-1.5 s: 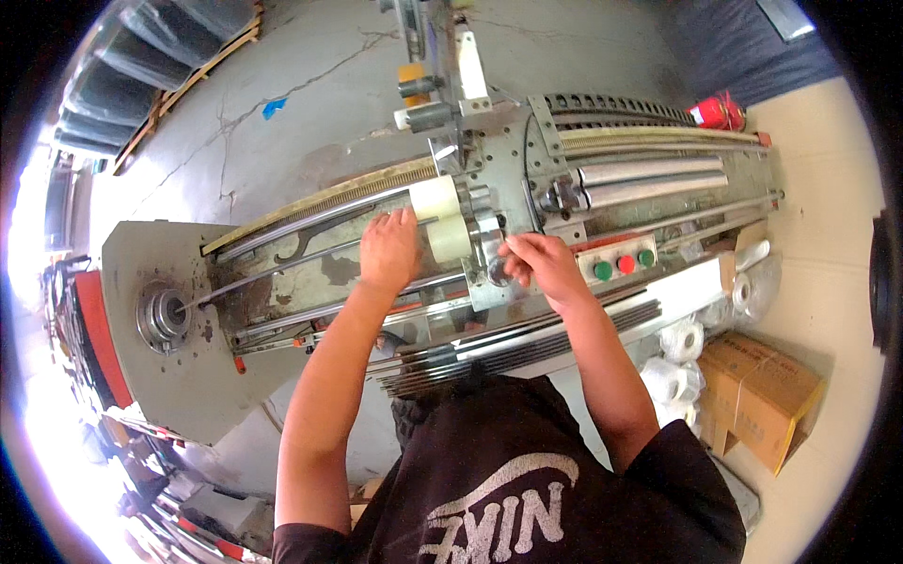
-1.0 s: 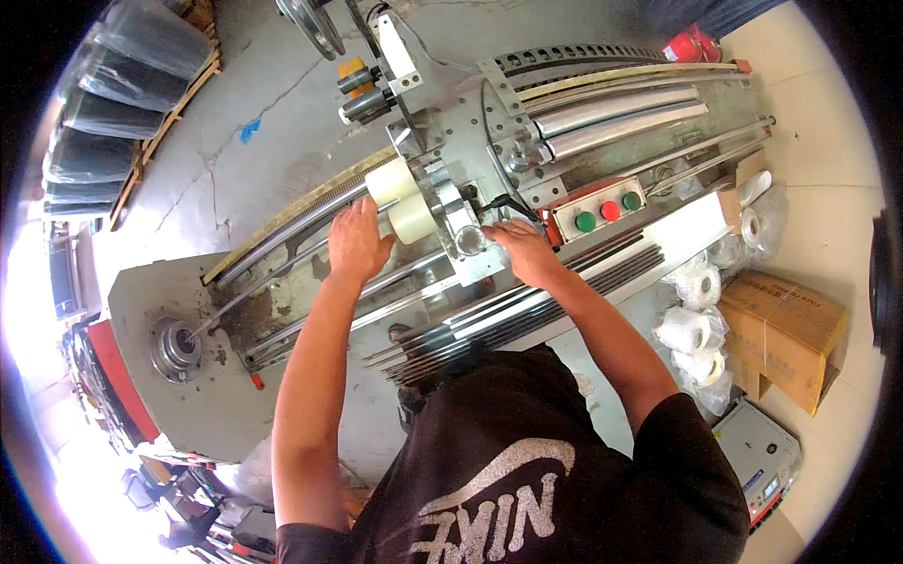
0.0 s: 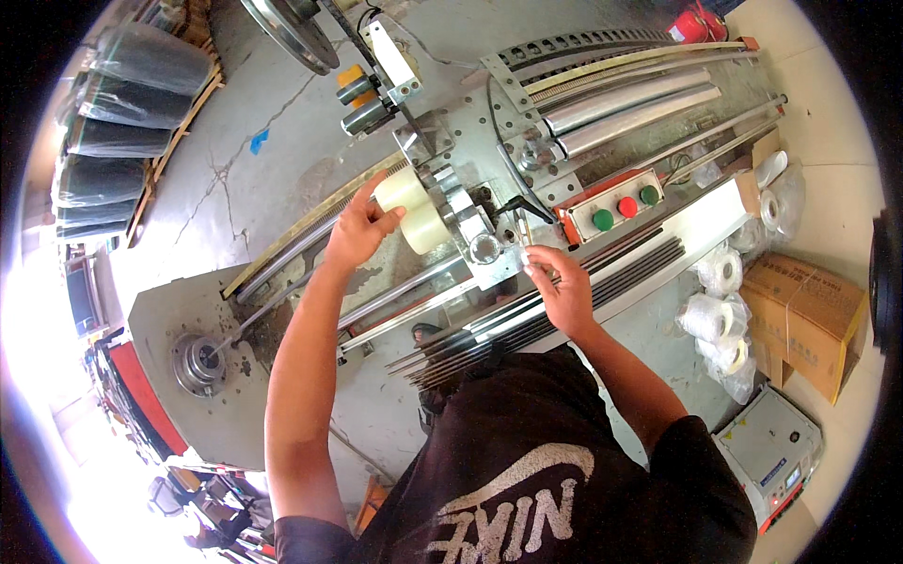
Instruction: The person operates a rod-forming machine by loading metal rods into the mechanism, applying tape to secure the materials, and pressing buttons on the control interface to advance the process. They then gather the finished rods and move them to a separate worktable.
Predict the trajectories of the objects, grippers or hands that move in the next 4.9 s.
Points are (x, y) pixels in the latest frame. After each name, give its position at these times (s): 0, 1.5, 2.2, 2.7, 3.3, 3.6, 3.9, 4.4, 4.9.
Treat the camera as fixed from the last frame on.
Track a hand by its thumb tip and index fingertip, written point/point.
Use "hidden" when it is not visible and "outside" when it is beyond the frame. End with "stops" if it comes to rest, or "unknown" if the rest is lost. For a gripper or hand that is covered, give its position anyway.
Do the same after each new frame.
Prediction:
long thin dark metal rod: (365, 230) (344, 232) (332, 240) (328, 245) (351, 225) (354, 221) (363, 220) (355, 236) (356, 212)
small piece of whitish tape: (525, 257) (374, 181) (383, 186) (378, 190) hidden hidden hidden hidden hidden
left hand: (401, 213)/(382, 182) (379, 208)/(384, 213) (382, 206)/(373, 204) (383, 208)/(367, 208) (383, 199)/(382, 200) (384, 205)/(377, 207) (388, 215)/(382, 216) (389, 223)/(386, 216) (239, 324)/(235, 318)
right hand: (528, 271)/(527, 252) (387, 174)/(386, 177) (396, 168)/(397, 177) (399, 184)/(391, 183) (395, 382)/(383, 387) (503, 302)/(496, 289) (502, 240)/(498, 228) (363, 257)/(354, 241) (425, 157)/(420, 161)

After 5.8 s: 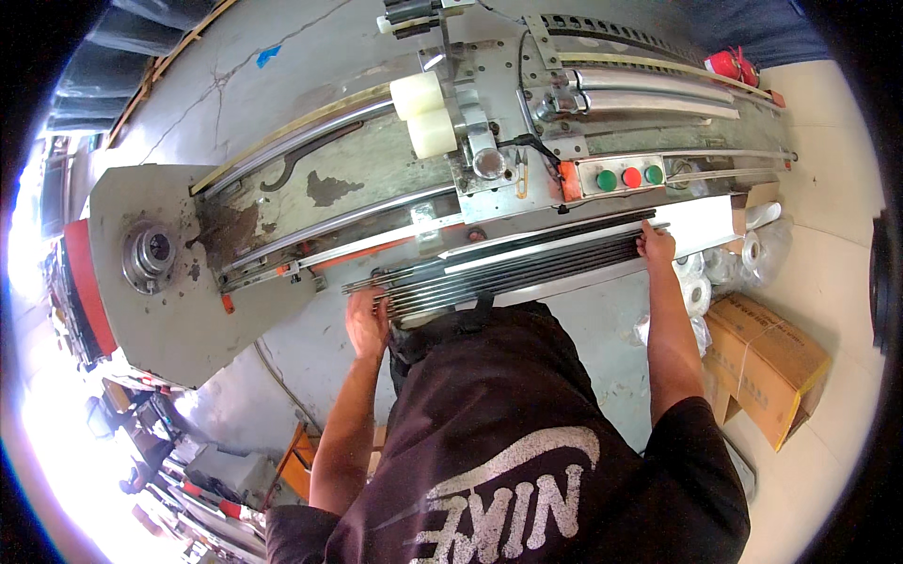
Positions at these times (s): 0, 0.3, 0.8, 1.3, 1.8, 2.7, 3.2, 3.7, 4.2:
long thin dark metal rod: (515, 258) (510, 257) (507, 263) (510, 266) (548, 108) (529, 101) (533, 104) (534, 115) (538, 115)
clear wrapping film strip: hidden hidden hidden hidden hidden (405, 87) (405, 95) (393, 103) (404, 102)
left hand: (381, 300)/(374, 290) (364, 293)/(369, 298) (352, 291)/(357, 300) (319, 300)/(325, 298) (330, 185)/(332, 179) (395, 89)/(386, 81) (407, 104)/(407, 110) (384, 149)/(386, 154) (404, 160)/(402, 165)
right hand: (643, 218)/(643, 235) (644, 220)/(652, 234) (460, 287)/(458, 273) (428, 294)/(432, 283) (470, 135)/(461, 125) (467, 128)/(461, 112) (470, 132)/(465, 117) (478, 146)/(472, 128) (482, 145)/(473, 130)

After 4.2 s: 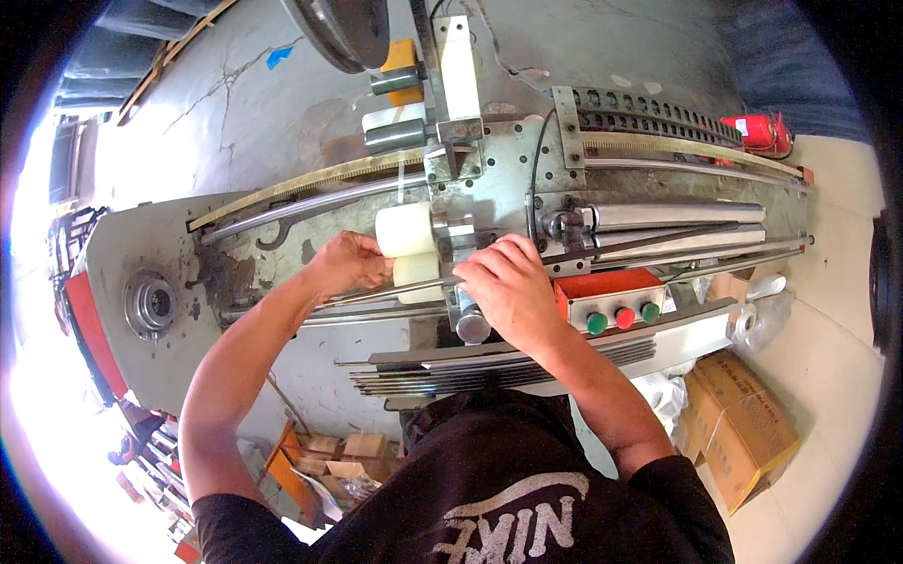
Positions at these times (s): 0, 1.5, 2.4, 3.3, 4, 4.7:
long thin dark metal rod: (536, 262) (541, 256) (526, 248) (529, 225) (506, 244) (331, 273)
left hand: (395, 264)/(394, 263) (411, 291)/(390, 227) (379, 272)/(366, 268) (415, 293)/(419, 247) (410, 290)/(414, 251) (280, 301)/(276, 278)
right hand: (471, 285)/(463, 270) (458, 281)/(455, 266) (485, 262)/(486, 246) (626, 344)/(643, 313) (482, 398)/(476, 380) (327, 398)/(321, 381)

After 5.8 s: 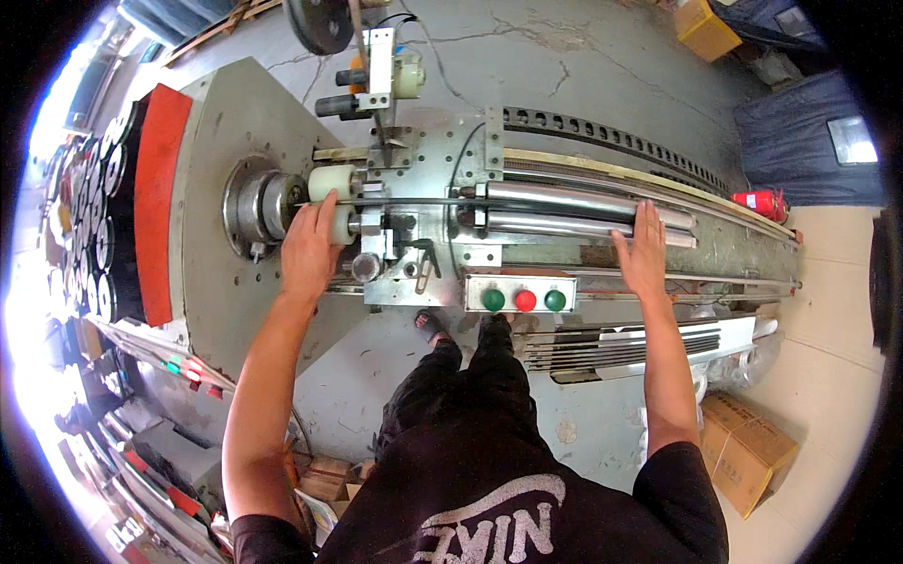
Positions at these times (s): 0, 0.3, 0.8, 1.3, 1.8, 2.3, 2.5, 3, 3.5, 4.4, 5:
long thin dark metal rod: (454, 202) (451, 200) (457, 201) (446, 198) (432, 200) (421, 200) (421, 200) (426, 199) (436, 195) (409, 192) (396, 195)
left hand: (332, 247)/(333, 190) (332, 247)/(332, 187) (322, 244)/(312, 191) (303, 246)/(300, 196) (294, 244)/(291, 197) (299, 241)/(298, 197) (301, 240)/(301, 197) (298, 240)/(302, 194) (274, 229)/(277, 190) (281, 225)/(282, 195) (288, 221)/(286, 198)
right hand: (614, 232)/(643, 203) (616, 234)/(643, 204) (616, 235)/(640, 204) (600, 236)/(622, 204) (583, 235)/(604, 203) (557, 233)/(578, 200) (545, 232)/(569, 199) (502, 226)/(529, 194) (461, 221)/(490, 188) (432, 221)/(460, 186) (416, 219)/(445, 184)

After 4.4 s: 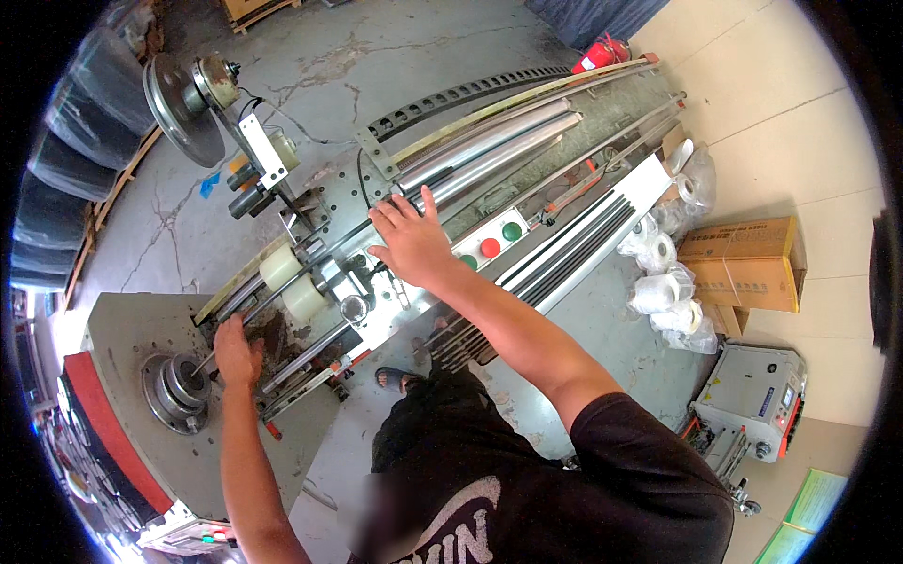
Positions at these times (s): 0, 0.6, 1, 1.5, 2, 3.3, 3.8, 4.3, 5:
long thin dark metal rod: (339, 244) (330, 254) (325, 254) (307, 268) (313, 264) (308, 269) (296, 279) (301, 289) (287, 294)
left hand: (255, 343)/(240, 317) (258, 338)/(243, 319) (275, 328)/(262, 304) (232, 362)/(219, 342) (230, 361)/(217, 345) (272, 325)/(260, 307) (272, 327)/(258, 306) (240, 356)/(229, 344) (301, 306)/(288, 289)
right hand: (372, 251)/(374, 211) (359, 257)/(362, 218) (343, 274)/(342, 236) (340, 270)/(342, 232) (340, 267)/(340, 233) (342, 277)/(336, 238) (348, 273)/(344, 234) (295, 218)/(311, 216) (296, 229)/(313, 216)

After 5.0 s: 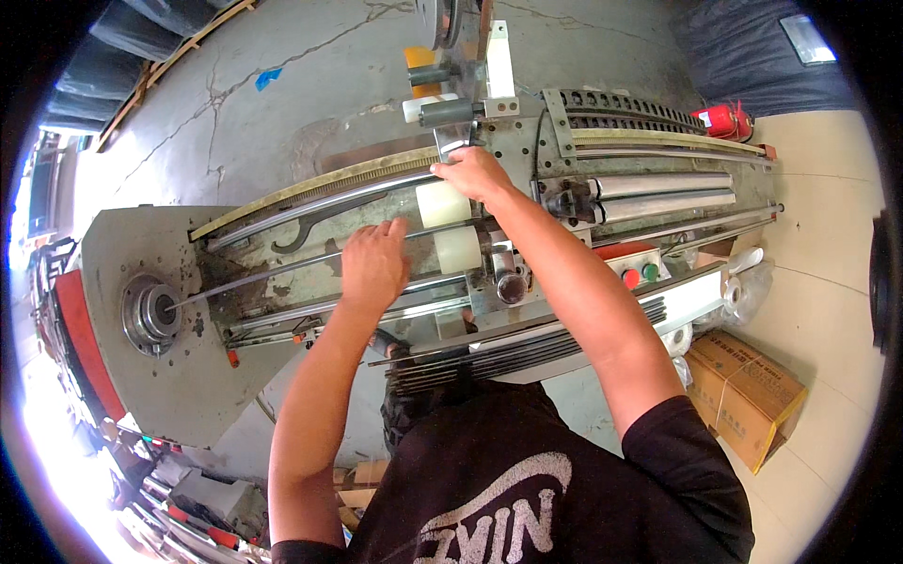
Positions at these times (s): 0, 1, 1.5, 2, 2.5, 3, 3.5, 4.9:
long thin dark metal rod: (392, 238) (398, 228) (395, 224) (385, 224) (389, 219) (387, 231) (381, 234) (391, 214)
small piece of whitish tape: hidden hidden hidden (511, 265) (478, 272) (442, 227) (448, 227) hidden
left hand: (402, 258)/(398, 233) (410, 253)/(411, 215) (407, 251)/(406, 207) (430, 217)/(399, 162) (428, 207)/(415, 185) (433, 212)/(424, 203) (434, 212)/(431, 219) (427, 202)/(419, 200)
right hand: (431, 168)/(448, 163) (538, 290)/(529, 273) (524, 272)/(508, 258) (522, 282)/(519, 264) (479, 290)/(493, 270) (441, 241)/(459, 235) (452, 235)/(464, 229) (467, 463)/(460, 460)

